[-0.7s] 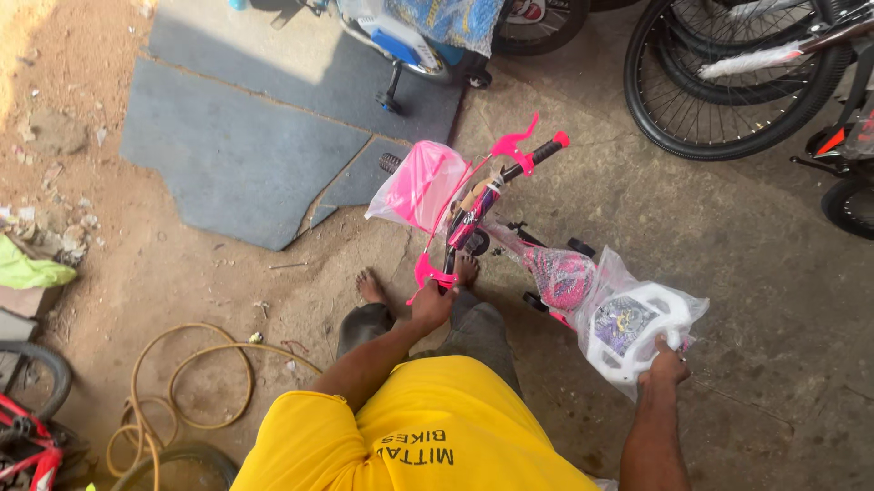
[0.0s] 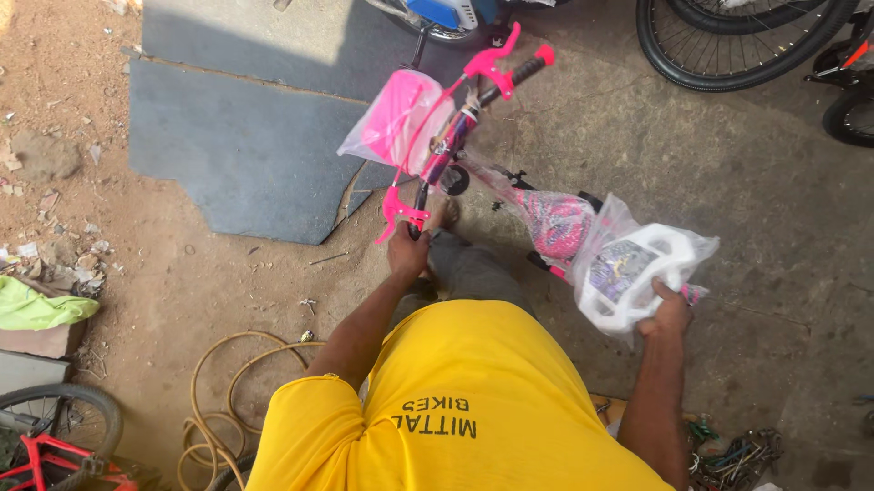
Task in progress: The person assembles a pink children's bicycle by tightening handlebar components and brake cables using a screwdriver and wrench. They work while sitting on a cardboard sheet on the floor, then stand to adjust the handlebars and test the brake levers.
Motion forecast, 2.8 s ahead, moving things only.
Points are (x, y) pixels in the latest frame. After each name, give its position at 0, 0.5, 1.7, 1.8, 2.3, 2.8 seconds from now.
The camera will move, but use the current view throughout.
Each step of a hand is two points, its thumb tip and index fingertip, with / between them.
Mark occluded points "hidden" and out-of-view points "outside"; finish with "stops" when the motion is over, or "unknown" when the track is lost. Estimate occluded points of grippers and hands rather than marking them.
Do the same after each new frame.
pink children's bicycle: (519, 202) (401, 137) (323, 14) stops
small metal wrench: hidden hidden (498, 53) (501, 72) (561, 147) (632, 308)
left hand: (431, 229)/(413, 230) (301, 172)/(281, 167) outside outside (389, 77)/(391, 55) (577, 249)/(583, 239)
right hand: (654, 276)/(658, 261) (537, 186)/(538, 174) (477, 39)/(492, 24) (479, 62)/(494, 47) (551, 139)/(565, 130) (635, 301)/(632, 297)

